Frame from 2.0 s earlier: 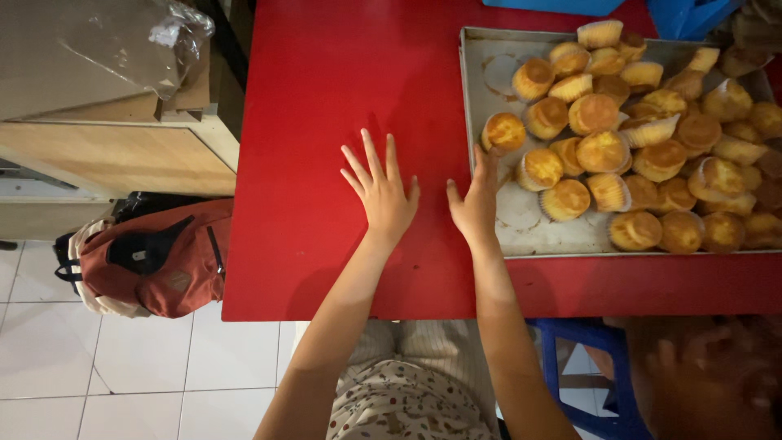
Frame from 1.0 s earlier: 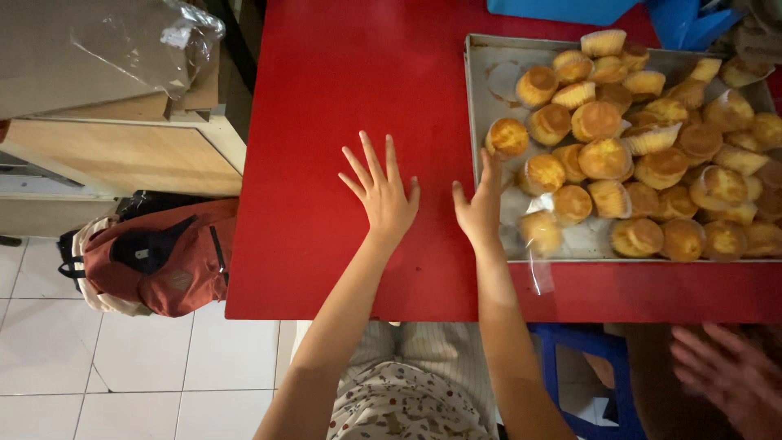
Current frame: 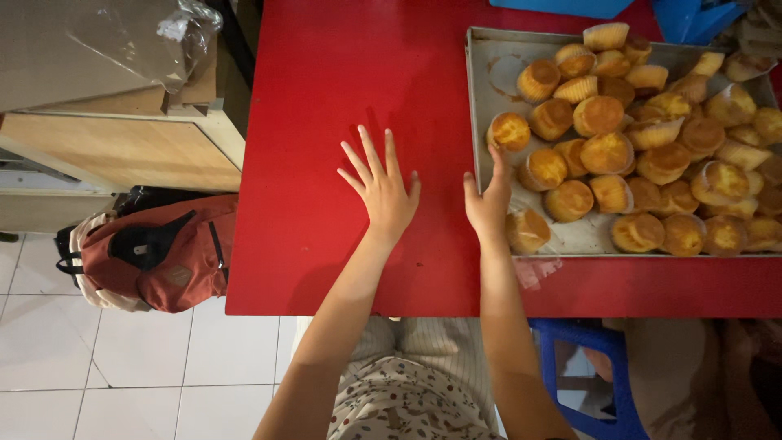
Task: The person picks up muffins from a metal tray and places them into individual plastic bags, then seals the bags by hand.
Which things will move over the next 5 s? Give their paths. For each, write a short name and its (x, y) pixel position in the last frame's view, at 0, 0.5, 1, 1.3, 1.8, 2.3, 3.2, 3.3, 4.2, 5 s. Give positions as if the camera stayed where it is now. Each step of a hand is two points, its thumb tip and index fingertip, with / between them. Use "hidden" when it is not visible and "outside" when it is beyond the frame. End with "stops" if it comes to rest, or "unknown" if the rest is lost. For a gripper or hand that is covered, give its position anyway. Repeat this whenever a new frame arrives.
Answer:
bagged muffin: (528, 231) (528, 231) (528, 231) (528, 231) (528, 231) (528, 231) (545, 240) (544, 239) (542, 212) (404, 215)
bagged muffin: hidden (610, 238) (610, 238) (610, 238) (606, 237) (640, 224) (623, 288) stops
left hand: (414, 185)/(389, 138) (411, 183)/(385, 137) (411, 184)/(385, 137) (410, 184)/(382, 137) (408, 182)/(381, 139) (408, 182)/(379, 139) (516, 263)/(560, 239) (520, 257)/(562, 240) (534, 229)/(552, 210) (396, 190)/(390, 181)
right hand: (469, 178)/(494, 149) (484, 175)/(506, 152) (476, 180)/(480, 170) (463, 192)/(472, 170) (588, 249)/(638, 235) (666, 255)/(664, 235) (605, 298)/(630, 303) (599, 301)/(639, 306) (566, 272)/(594, 255) (424, 216)/(445, 185)

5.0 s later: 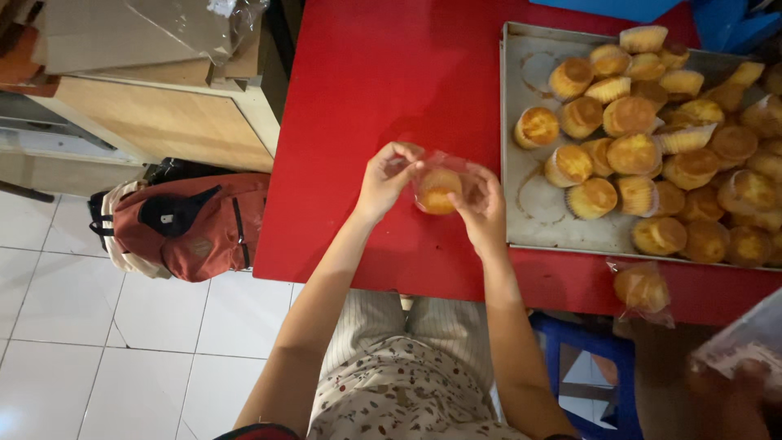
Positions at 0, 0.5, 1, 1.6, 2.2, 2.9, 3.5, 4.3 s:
bagged muffin: (437, 189) (439, 195) (435, 216) (433, 239) (425, 257) (422, 257) (420, 258) (421, 245)
left hand: (425, 171)/(420, 163) (425, 210)/(429, 191) (422, 240)/(421, 235) (419, 285)/(421, 278) (400, 292)/(398, 289) (397, 288)/(392, 289) (395, 266)/(390, 273) (405, 251)/(398, 222)
right hand: (450, 199)/(473, 171) (464, 204)/(475, 186) (446, 249)/(450, 237) (454, 278)/(451, 275) (452, 288)/(444, 288) (445, 290)/(440, 292) (448, 276)/(448, 284) (440, 267)/(434, 251)

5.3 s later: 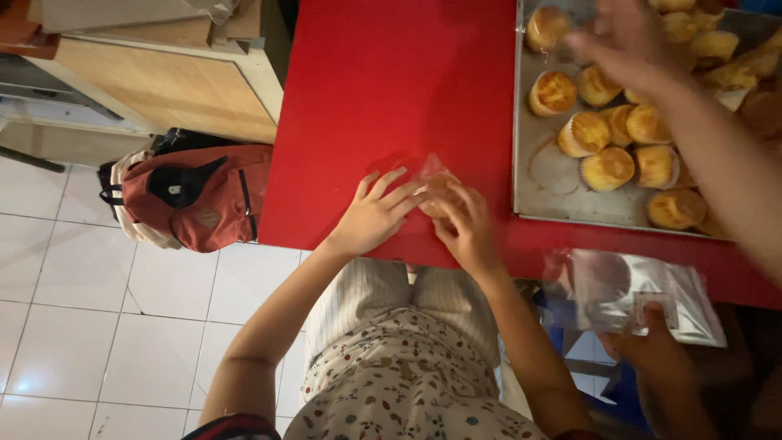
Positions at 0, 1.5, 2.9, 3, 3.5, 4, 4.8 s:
bagged muffin: (437, 192) outside hidden hidden hidden hidden outside
bagged muffin: (547, 29) outside hidden hidden hidden hidden outside
left hand: (402, 224)/(425, 202) outside (356, 75)/(396, 85) (366, 122)/(377, 129) (553, 299)/(577, 285) (569, 300)/(575, 282) (561, 290)/(571, 281)
right hand: (438, 224)/(438, 204) outside (405, 129)/(393, 101) (421, 184)/(413, 170) (754, 297)/(736, 282) (585, 269)/(590, 260) (592, 258)/(591, 250)

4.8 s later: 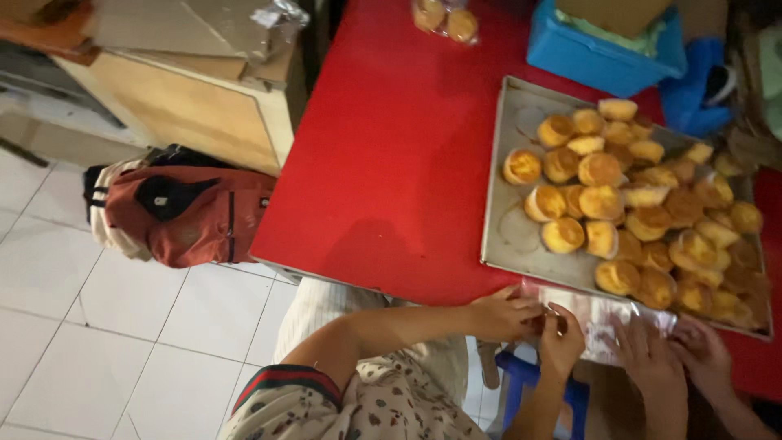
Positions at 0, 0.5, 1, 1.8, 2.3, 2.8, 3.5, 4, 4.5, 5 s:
stack of clear plastic bags: hidden hidden hidden hidden hidden hidden hidden (638, 332) (645, 339) (650, 345)
left hand: (525, 345)/(534, 338) (516, 350)/(526, 343) (519, 352)/(534, 345) (528, 356)/(544, 344) (567, 372)/(598, 354) stops
right hand: (554, 319)/(554, 312) (548, 315)/(547, 312) (549, 316)/(549, 314) (641, 369)/(644, 366) (643, 351)/(673, 352) (644, 343)/(666, 344) (640, 351)/(663, 353) (635, 353)/(660, 349) (665, 353)/(680, 356) (646, 364)/(677, 368)

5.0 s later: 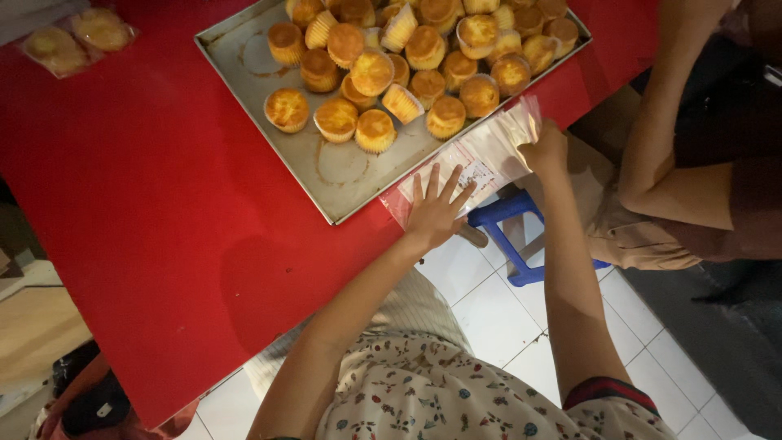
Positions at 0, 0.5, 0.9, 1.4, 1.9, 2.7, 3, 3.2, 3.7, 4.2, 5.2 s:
stack of clear plastic bags: (511, 132) (584, 78) (338, 183) (243, 174) (256, 180) (249, 177) stops
single clear plastic bag: hidden hidden hidden hidden (211, 167) (154, 217) (190, 229) (195, 241) (194, 250) (167, 205) (212, 219)
muffin in paper liner: (335, 119) (335, 119) (335, 119) (335, 119) (335, 119) (335, 119) (335, 119) (335, 119) (335, 119) (337, 115) (267, 192)
left hand: (467, 223)/(475, 192) (479, 225)/(480, 187) (326, 188)/(323, 175) (212, 171)/(211, 168) (207, 189)/(198, 185) (173, 230)/(155, 221) (205, 246)/(181, 239) (216, 250)/(193, 248) (210, 261)/(208, 253) (166, 220)/(173, 222) (215, 234)/(219, 231)
right hand: (517, 152)/(538, 132) (587, 104)/(618, 75) (369, 211)/(354, 205) (302, 243)/(287, 210) (320, 243)/(307, 215) (280, 222)/(275, 200) (256, 220)/(259, 197) (255, 232)/(263, 229) (266, 267)/(236, 237) (355, 154)/(349, 115) (259, 233)/(231, 170)

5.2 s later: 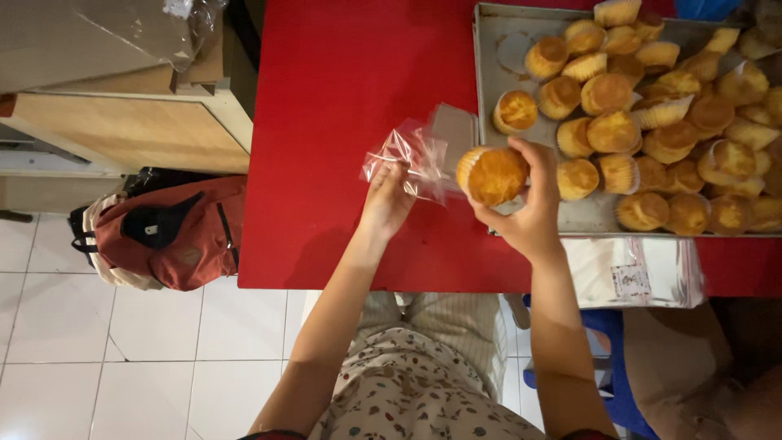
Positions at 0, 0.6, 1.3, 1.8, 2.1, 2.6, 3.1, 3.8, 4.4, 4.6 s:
single clear plastic bag: (406, 159) (417, 177) (417, 192) (408, 188) (402, 183) (404, 203) (433, 221) (423, 230) (424, 235) (428, 228)
muffin in paper liner: (492, 175) (482, 201) (476, 221) (469, 221) (461, 221) (445, 232) (450, 226) (425, 218) (428, 213) (429, 206)
left hand: (399, 172)/(403, 172) (418, 205)/(412, 202) (449, 240)/(437, 205) (446, 241)/(426, 197) (458, 240)/(437, 199) (461, 253)/(441, 210) (450, 237)/(442, 210) (446, 235)/(428, 207) (443, 233)/(433, 219) (449, 227)/(441, 217)
right hand: (475, 205)/(517, 145) (467, 237)/(501, 176) (459, 262)/(495, 199) (445, 250)/(497, 207) (434, 248)/(487, 208) (439, 275)/(475, 228) (426, 255)/(490, 208) (438, 240)/(459, 206) (454, 231)/(463, 223) (453, 227)/(467, 229)

